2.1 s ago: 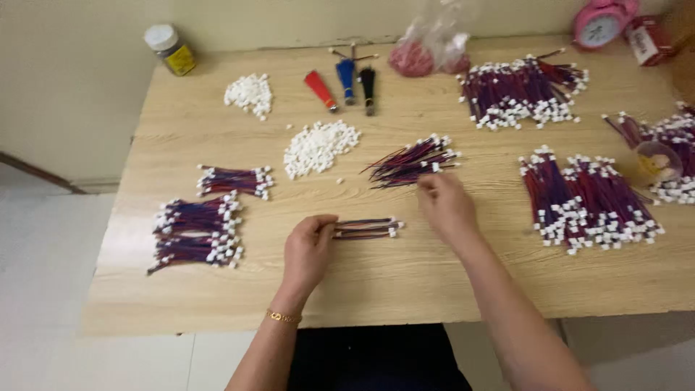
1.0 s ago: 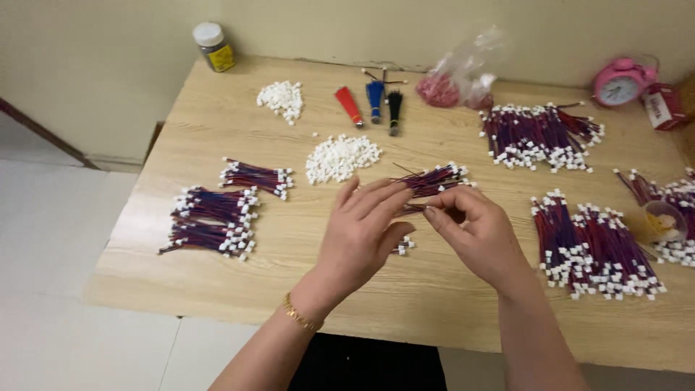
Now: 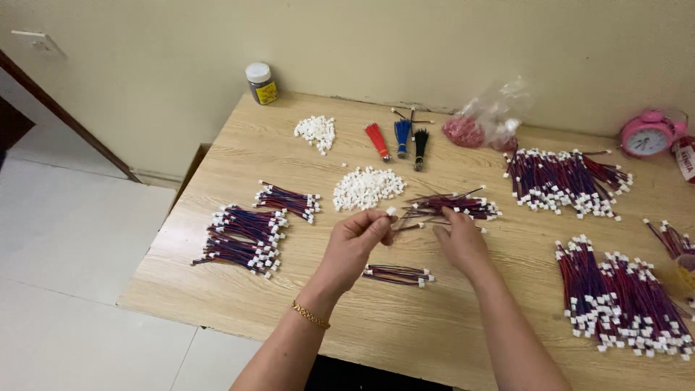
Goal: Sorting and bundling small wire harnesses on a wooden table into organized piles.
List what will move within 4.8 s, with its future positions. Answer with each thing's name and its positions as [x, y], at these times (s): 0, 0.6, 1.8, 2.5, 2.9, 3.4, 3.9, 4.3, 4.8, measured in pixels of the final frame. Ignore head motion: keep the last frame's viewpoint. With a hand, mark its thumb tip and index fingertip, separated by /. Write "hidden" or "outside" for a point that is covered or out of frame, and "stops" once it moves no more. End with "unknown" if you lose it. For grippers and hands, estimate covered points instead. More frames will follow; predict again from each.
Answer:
red, blue and black wire harness: [391, 216] [427, 252] [411, 264] [406, 267] [405, 266] [408, 263] [399, 266] stops
left hand: [386, 219]/[393, 219] [393, 261]/[397, 261] [379, 260]/[387, 258] [395, 264]/[396, 266] [396, 263]/[397, 263] [387, 261]/[390, 255] [388, 264]/[390, 265] stops
right hand: [436, 233]/[442, 212] [468, 241]/[463, 245] [420, 270]/[418, 273] [416, 272]/[414, 275] [414, 269]/[408, 268] [415, 268]/[411, 266] [409, 270]/[405, 268] [404, 273]/[403, 272] [400, 266]/[396, 266]

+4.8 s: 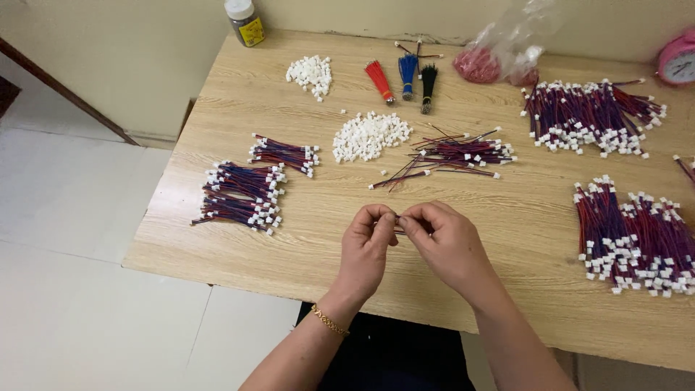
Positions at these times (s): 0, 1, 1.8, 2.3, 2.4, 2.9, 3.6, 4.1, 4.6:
red, blue and black wire harness: [399, 218] [420, 184] [399, 214] [399, 228] [398, 228] [397, 231] [398, 229] [398, 227] [397, 222]
small white plastic connector: hidden hidden [387, 207] [389, 225] [388, 225] [387, 229] [389, 228] stops
left hand: [389, 215]/[392, 217] [389, 177]/[384, 169] [380, 203]/[389, 195] [378, 222]/[386, 215] [378, 224]/[387, 216] [378, 228]/[386, 218] [386, 227]/[390, 218] [391, 227]/[393, 219] [386, 222]/[390, 215]
right hand: [404, 218]/[400, 219] [420, 189]/[418, 192] [403, 216]/[401, 221] [405, 237]/[403, 241] [406, 239]/[403, 244] [404, 238]/[401, 244] [404, 236]/[404, 243] [405, 229]/[405, 235] [404, 228]/[401, 231]

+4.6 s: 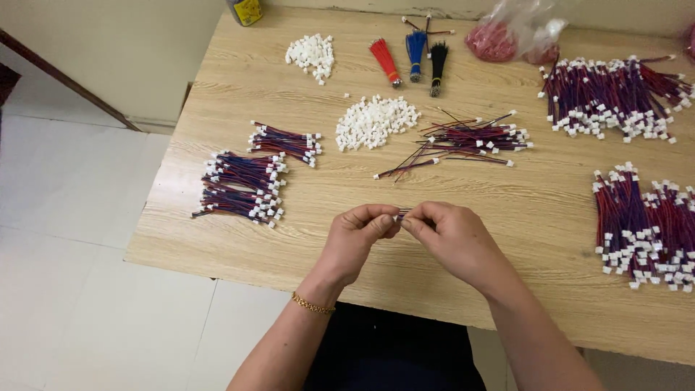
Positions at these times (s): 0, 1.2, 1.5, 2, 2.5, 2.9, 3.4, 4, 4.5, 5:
red, blue and black wire harness: hidden [428, 142] [430, 158] [431, 219] [435, 219] [408, 232] [405, 222] [407, 221] [405, 220] [401, 220]
left hand: [392, 217]/[395, 209] [373, 191]/[375, 177] [413, 183]/[408, 147] [423, 225]/[430, 217] [386, 226]/[388, 234] [402, 241]/[405, 242] [386, 221]/[390, 216] [396, 222]/[399, 222] [390, 217]/[396, 221] [389, 220]/[392, 223]
right hand: [411, 226]/[407, 229] [445, 142]/[441, 139] [449, 165]/[450, 137] [461, 215]/[456, 193] [468, 230]/[476, 195] [414, 237]/[411, 236] [423, 229]/[420, 233] [423, 225]/[417, 230] [418, 221]/[411, 225] [414, 216]/[409, 219]

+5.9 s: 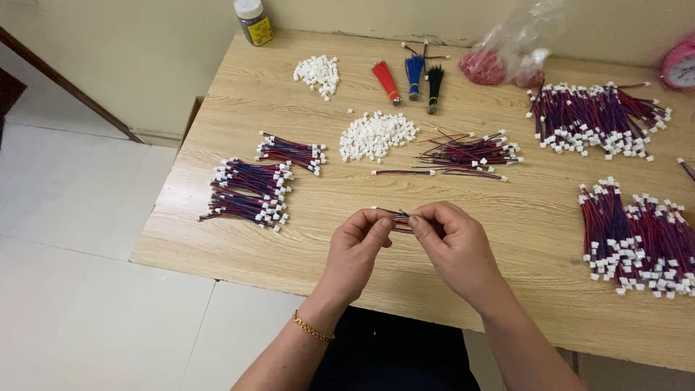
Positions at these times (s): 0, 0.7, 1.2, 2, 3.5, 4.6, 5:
red, blue and black wire harness: [405, 215] [407, 217] [403, 221] [396, 221] [437, 197] [419, 240] [417, 239]
left hand: [389, 218]/[394, 215] [393, 221]/[395, 218] [392, 220]/[395, 218] [387, 219]/[390, 221] [387, 166]/[384, 163] [403, 245]/[404, 231] [400, 242]/[401, 231]
right hand: [414, 220]/[410, 221] [416, 220]/[412, 223] [411, 226]/[408, 228] [403, 220]/[399, 220] [439, 200]/[435, 202] [425, 248]/[424, 253] [425, 247]/[421, 254]

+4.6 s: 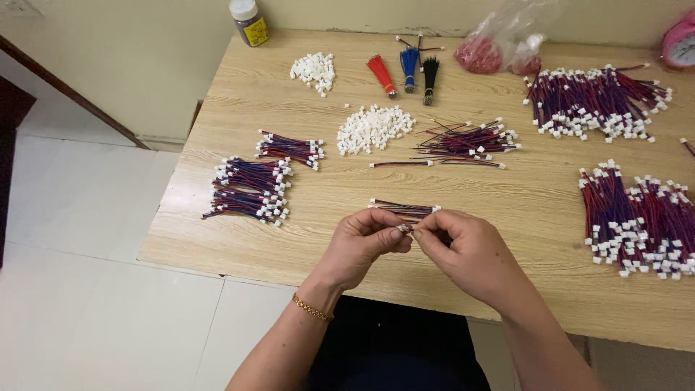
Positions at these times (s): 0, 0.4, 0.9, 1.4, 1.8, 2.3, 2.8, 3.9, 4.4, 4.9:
red, blue and black wire harness: [415, 228] [413, 227] [413, 226] [410, 226] [408, 223] [403, 216] [402, 212] [418, 195] hidden hidden
red, blue and black wire harness: [472, 163] [472, 163] [472, 163] [472, 163] [472, 163] [472, 163] [472, 163] [470, 164] [447, 178] [436, 221]
small white plastic connector: [403, 228] [401, 228] [403, 227] [402, 229] [403, 226] [395, 217] [396, 213] hidden hidden hidden
left hand: [400, 234]/[401, 221] [397, 232]/[398, 221] [397, 231]/[399, 221] [397, 232]/[400, 222] [399, 229]/[401, 220] [391, 218]/[394, 208] [392, 215]/[395, 207] [391, 194]/[391, 190] [439, 188]/[433, 152] [434, 224]/[441, 226]
right hand: [420, 235]/[419, 240] [420, 234]/[416, 241] [417, 230]/[418, 238] [415, 230]/[415, 236] [413, 228]/[411, 231] [407, 221]/[405, 223] [405, 214]/[402, 215] [493, 178]/[497, 174] [463, 183]/[474, 158] [446, 224]/[454, 206]

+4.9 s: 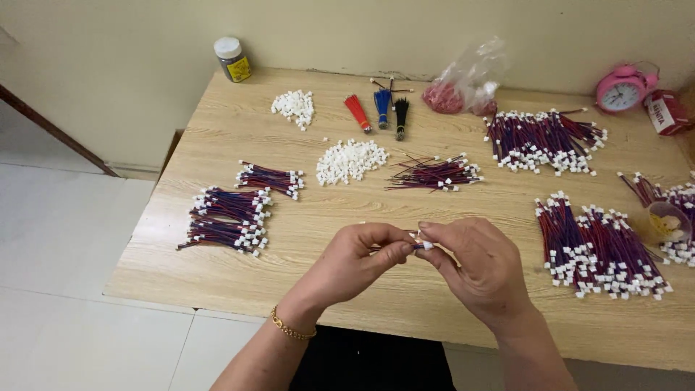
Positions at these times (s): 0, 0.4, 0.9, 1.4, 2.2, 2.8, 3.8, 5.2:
red, blue and black wire harness: [410, 244] [419, 236] [398, 234] [390, 237] [413, 244] [412, 242] [386, 239] [388, 233]
left hand: [410, 248]/[416, 249] [379, 239]/[380, 249] [378, 239]/[380, 247] [374, 242]/[380, 241] [374, 243]/[371, 253] [372, 241]/[367, 253] [383, 244]/[384, 246] [377, 231]/[382, 230]
right hand: [420, 247]/[426, 230] [445, 244]/[456, 210] [406, 243]/[409, 223] [404, 235]/[396, 235] [452, 232]/[441, 220] [453, 232]/[445, 221] [395, 246]/[391, 247] [400, 237]/[396, 241]

